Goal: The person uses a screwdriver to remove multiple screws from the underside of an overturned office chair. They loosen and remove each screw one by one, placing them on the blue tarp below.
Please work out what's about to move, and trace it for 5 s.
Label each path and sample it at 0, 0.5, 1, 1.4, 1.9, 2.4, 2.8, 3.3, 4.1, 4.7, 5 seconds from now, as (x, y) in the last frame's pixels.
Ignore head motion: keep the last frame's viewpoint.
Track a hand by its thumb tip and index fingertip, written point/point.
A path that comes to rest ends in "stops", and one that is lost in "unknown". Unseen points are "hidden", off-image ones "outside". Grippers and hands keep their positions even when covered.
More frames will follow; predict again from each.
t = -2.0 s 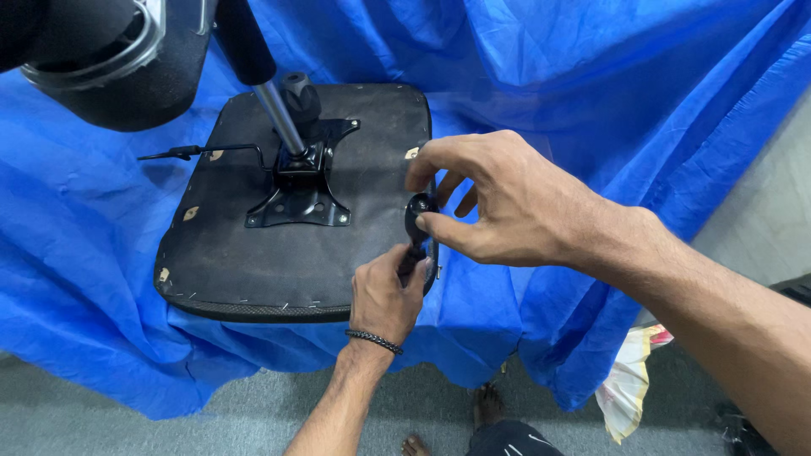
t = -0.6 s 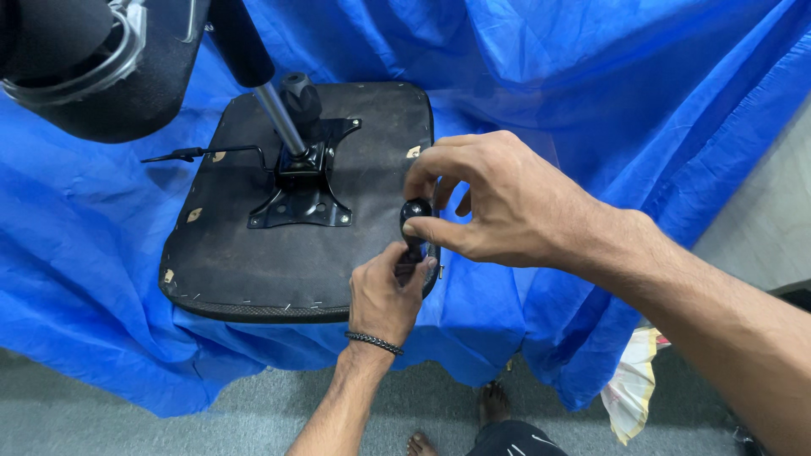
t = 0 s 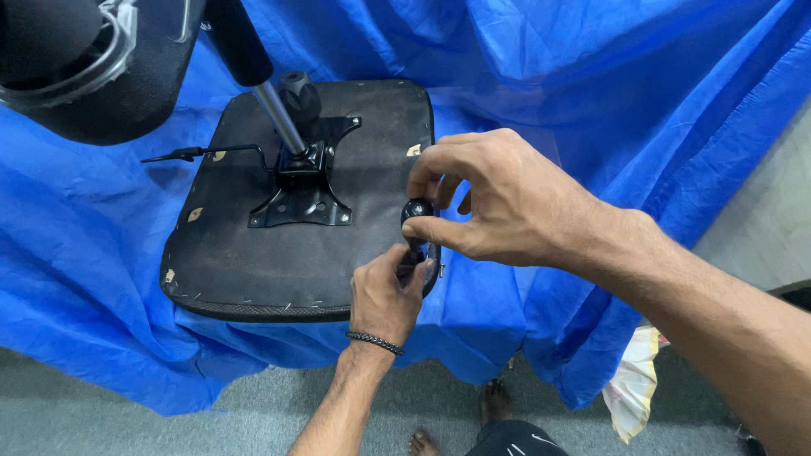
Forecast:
left hand: (428, 264)/(414, 265) (428, 266)/(414, 264) (425, 270)/(419, 268) (419, 283)/(416, 275) (417, 291)/(420, 275) (419, 290)/(416, 272) (422, 289)/(416, 276) (421, 289)/(417, 275) (424, 295)/(418, 274) (420, 291)/(417, 275) (418, 291)/(417, 272)
right hand: (414, 229)/(420, 201) (419, 228)/(415, 202) (423, 230)/(406, 204) (406, 233)/(405, 194) (426, 227)/(414, 196) (401, 237)/(439, 206) (391, 225)/(456, 213) (410, 227)/(427, 220) (411, 236)/(449, 207) (434, 226)/(414, 195) (414, 232)/(442, 204)

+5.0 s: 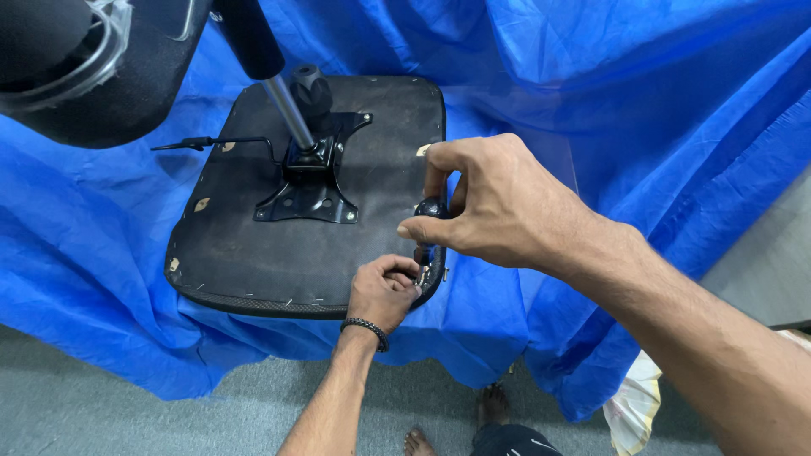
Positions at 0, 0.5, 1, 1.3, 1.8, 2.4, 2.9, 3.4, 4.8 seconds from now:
right hand: (415, 234)/(446, 207) (430, 226)/(419, 185) (419, 230)/(454, 197) (408, 220)/(426, 197) (428, 241)/(416, 199) (397, 240)/(424, 196) (424, 234)/(438, 206) (420, 240)/(408, 202) (451, 215)/(420, 197)

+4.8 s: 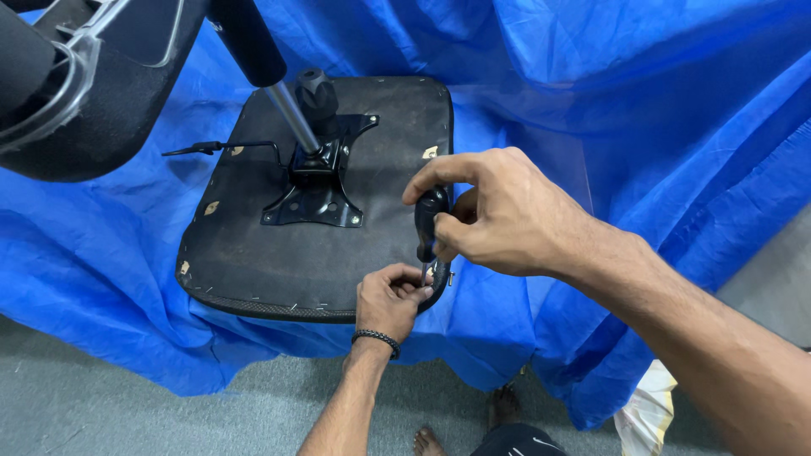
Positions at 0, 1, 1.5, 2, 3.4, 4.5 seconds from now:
black-handled screwdriver: (428, 225) (428, 242) (434, 239) (443, 237) (431, 232) (439, 231)
left hand: (429, 291)/(430, 280) (433, 272)/(425, 257) (454, 260)/(424, 245) (457, 260)/(431, 235) (455, 244)/(427, 218) (464, 245)/(429, 216)
right hand: (453, 225)/(422, 206) (445, 245)/(410, 221) (428, 254)/(446, 207) (437, 250)/(442, 210) (428, 242)/(431, 199) (429, 244)/(447, 201)

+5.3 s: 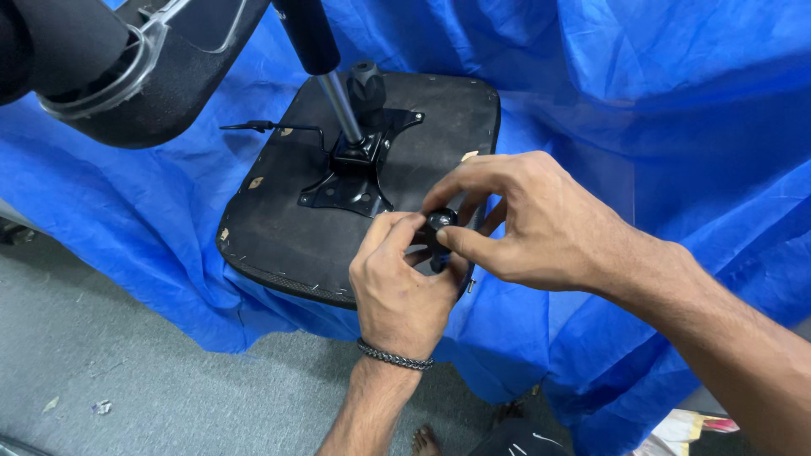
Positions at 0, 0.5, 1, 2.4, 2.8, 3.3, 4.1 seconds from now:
left hand: (455, 252)/(429, 212) (463, 253)/(438, 206) (463, 245)/(436, 207) (471, 251)/(433, 215) (469, 250)/(428, 201) (471, 249)/(448, 212) (476, 250)/(435, 217)
right hand: (440, 238)/(425, 207) (450, 238)/(441, 203) (448, 246)/(442, 204) (448, 240)/(447, 211) (451, 242)/(435, 211) (445, 241)/(455, 209) (435, 244)/(456, 221)

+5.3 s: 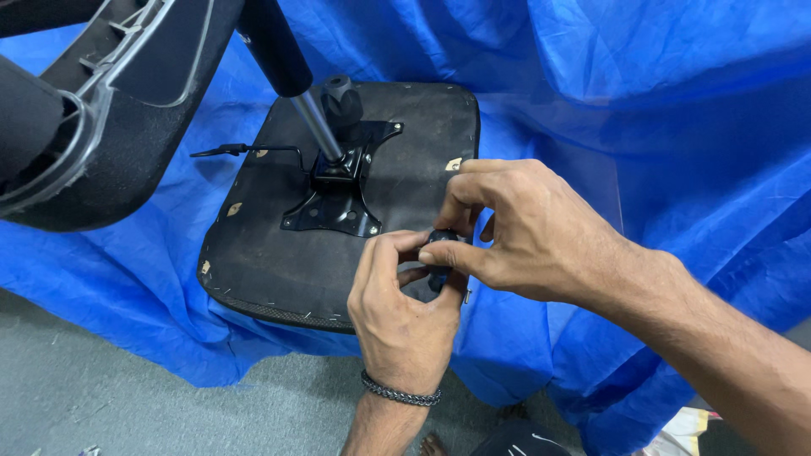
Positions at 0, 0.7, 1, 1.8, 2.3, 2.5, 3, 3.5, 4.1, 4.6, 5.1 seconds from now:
black-handled screwdriver: (441, 253) (438, 254) (440, 257) (432, 256) (421, 255) (413, 257) (412, 263) (418, 269) (426, 270) (428, 267) (423, 273)
left hand: (466, 262)/(430, 240) (460, 268)/(433, 235) (464, 272)/(430, 234) (448, 279)/(431, 241) (440, 303)/(422, 286) (440, 305)/(430, 298) (432, 305)/(424, 298) (430, 308)/(427, 300) (432, 308)/(423, 303) (426, 303)/(424, 306) (441, 312)/(427, 309)
right hand: (430, 258)/(454, 235) (428, 266)/(455, 235) (438, 270)/(430, 235) (420, 266)/(452, 241) (407, 270)/(411, 233) (397, 266)/(414, 235) (377, 267)/(412, 235) (429, 285)/(417, 247) (421, 293)/(449, 256) (419, 278)/(450, 252) (407, 277)/(451, 269)

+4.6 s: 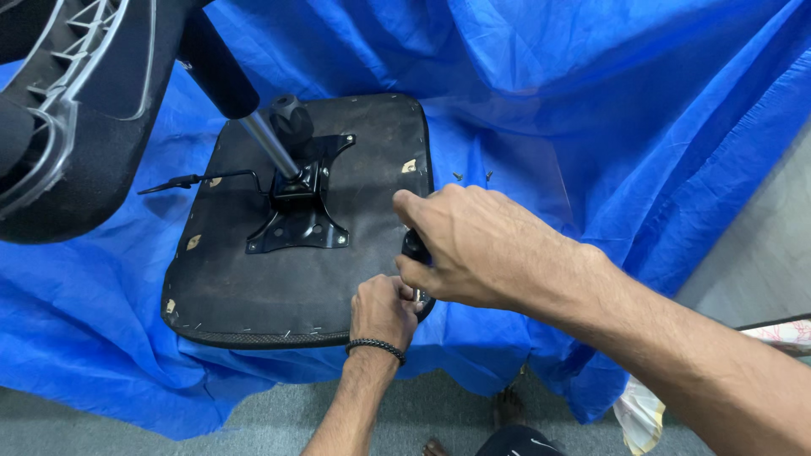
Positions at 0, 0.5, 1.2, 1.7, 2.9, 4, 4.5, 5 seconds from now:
left hand: (411, 298)/(409, 301) (426, 303)/(412, 303) (424, 301)/(410, 301) (421, 297)/(410, 295) (425, 300)/(412, 300) (431, 301)/(414, 300) (420, 299)/(418, 289) (420, 297)/(411, 298)
right hand: (407, 261)/(431, 234) (395, 264)/(434, 250) (443, 274)/(434, 259) (410, 272)/(450, 257) (426, 274)/(450, 251) (437, 269)/(463, 263) (442, 289)/(435, 279) (427, 277)/(439, 264)

